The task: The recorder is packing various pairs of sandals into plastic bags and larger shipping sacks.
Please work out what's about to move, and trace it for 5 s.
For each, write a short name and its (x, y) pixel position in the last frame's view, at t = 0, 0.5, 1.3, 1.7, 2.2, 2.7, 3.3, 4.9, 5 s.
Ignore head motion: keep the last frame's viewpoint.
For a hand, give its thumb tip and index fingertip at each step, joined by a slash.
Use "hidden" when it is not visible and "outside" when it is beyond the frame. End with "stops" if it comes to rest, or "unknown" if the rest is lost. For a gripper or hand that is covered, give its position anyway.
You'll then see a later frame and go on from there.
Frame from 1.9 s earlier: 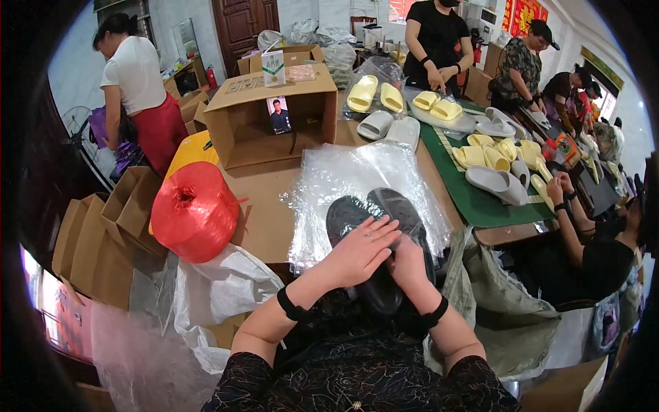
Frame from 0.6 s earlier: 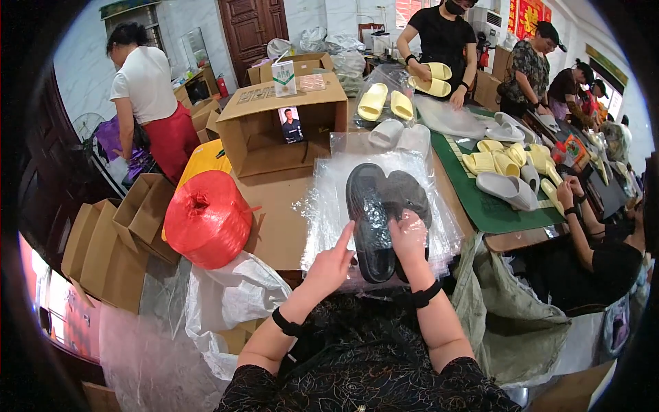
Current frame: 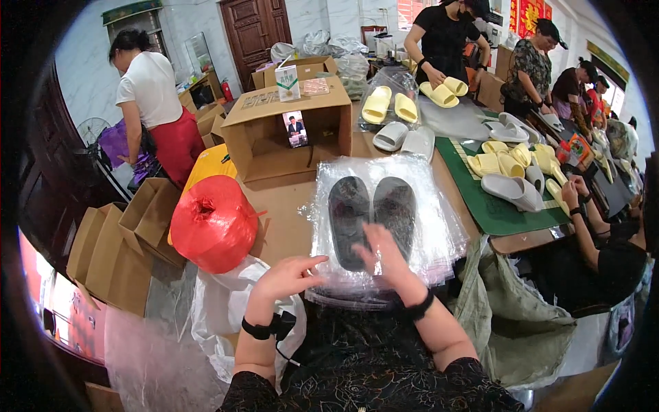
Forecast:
pair of black sandals: (372, 221) (374, 224) (359, 217) (205, 248) (257, 329) (269, 335) (265, 315) hidden hidden
clear plastic bag: (373, 227) (373, 234) (356, 214) (201, 249) (257, 329) (269, 335) (265, 315) hidden hidden
left hand: (318, 276)/(326, 257) (374, 217)/(352, 217) (355, 204)/(344, 206) (204, 281)/(201, 283) (248, 339)/(241, 340) (265, 327)/(262, 330) (289, 337)/(276, 332) (379, 246)/(378, 223) (378, 248)/(377, 225)
right hand: (357, 247)/(366, 223) (424, 216)/(423, 218) (412, 228)/(414, 225) (415, 222)/(417, 221) (415, 223)/(417, 221) (416, 224)/(418, 223) (414, 225)/(416, 224) stops

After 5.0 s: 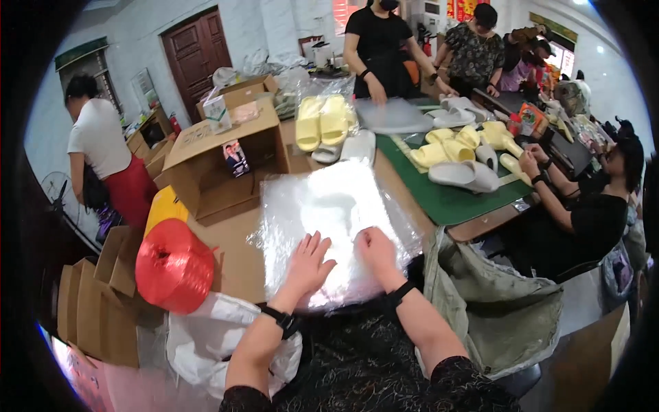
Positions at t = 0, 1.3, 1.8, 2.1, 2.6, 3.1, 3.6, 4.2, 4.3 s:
light grey sandal: (463, 176) (430, 162) (355, 169) (347, 191) (347, 222) (345, 242) (372, 188) stops
light grey sandal: (486, 159) (478, 186) (344, 225) (346, 233) (346, 233) (346, 233) (346, 233) (351, 229) (353, 230)
right hand: (365, 235)/(366, 234) (432, 172)/(438, 169) (371, 148)/(370, 159) (363, 184)/(360, 187) (346, 249)/(355, 237) (340, 234)/(348, 238) (362, 210)/(374, 209) (375, 214)/(369, 205) (380, 210)/(377, 205)

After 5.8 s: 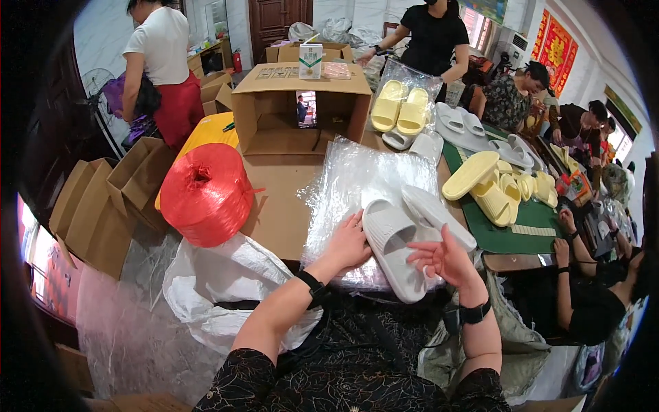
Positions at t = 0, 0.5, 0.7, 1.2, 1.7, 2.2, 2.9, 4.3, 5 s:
light grey sandal: (438, 216) (446, 199) (439, 195) (434, 214) (420, 219) (422, 226) (422, 221) stops
right hand: (445, 224)/(410, 246) (457, 238)/(471, 207) (464, 216)/(477, 193) (426, 218)/(429, 210) (411, 238)/(412, 228) (401, 238)/(411, 229) (401, 232)/(412, 229) (402, 234)/(413, 228) (403, 232)/(414, 233)

